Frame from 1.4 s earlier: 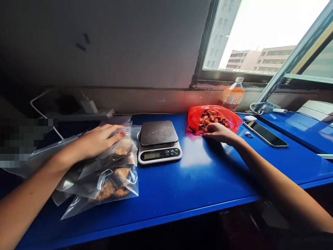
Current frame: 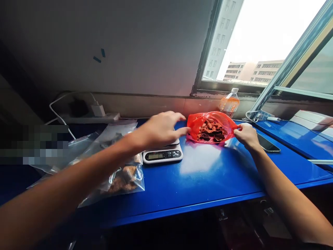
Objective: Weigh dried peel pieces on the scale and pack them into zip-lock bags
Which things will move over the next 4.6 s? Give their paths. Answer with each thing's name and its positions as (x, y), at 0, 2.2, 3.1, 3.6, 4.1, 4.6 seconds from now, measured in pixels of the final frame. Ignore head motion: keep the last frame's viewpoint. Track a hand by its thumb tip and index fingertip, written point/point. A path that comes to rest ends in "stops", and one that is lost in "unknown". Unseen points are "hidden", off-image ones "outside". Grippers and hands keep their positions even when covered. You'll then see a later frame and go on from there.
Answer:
right hand: (235, 133)/(234, 131) (234, 124)/(233, 125) (227, 121)/(229, 117) (224, 118)/(222, 119) (228, 118)/(224, 116) (226, 118)/(224, 115)

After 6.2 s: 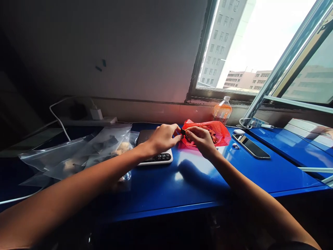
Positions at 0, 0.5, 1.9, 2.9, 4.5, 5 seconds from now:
small dark dried peel piece: (183, 132) (164, 132) (146, 147) hidden hidden hidden
left hand: (182, 137)/(180, 134) (162, 136)/(161, 139) (139, 152)/(143, 151) (140, 151)/(145, 143) (122, 137)/(128, 133) (122, 136)/(127, 132)
right hand: (186, 131)/(184, 134) (167, 134)/(166, 137) (146, 149)/(148, 145) (148, 147)/(148, 149) (199, 131)/(199, 134) unknown

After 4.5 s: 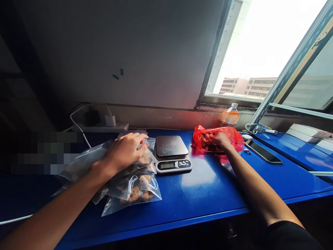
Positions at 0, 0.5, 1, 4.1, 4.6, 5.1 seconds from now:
left hand: (146, 143)/(148, 138) (146, 142)/(147, 138) (147, 143)/(148, 140) (151, 149)/(151, 147) stops

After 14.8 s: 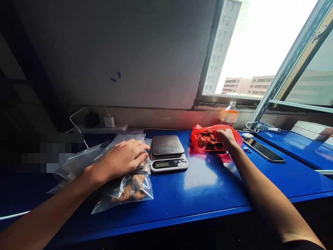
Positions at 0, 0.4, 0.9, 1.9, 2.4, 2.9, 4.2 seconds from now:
clear zip-lock bag: (132, 165) (132, 165) (132, 165) (132, 165) (132, 165) (132, 165) (161, 172)
left hand: (146, 153)/(149, 150) (146, 153)/(149, 151) (147, 153)/(149, 150) (149, 154)/(151, 150) (149, 151)/(150, 147) (140, 148)/(136, 138) (163, 160)/(168, 151)
right hand: (214, 134)/(216, 135) (215, 135)/(217, 136) (214, 136)/(215, 136) (215, 137)/(208, 137) (215, 135)/(210, 134) (208, 135)/(206, 136) (167, 156)/(166, 153)

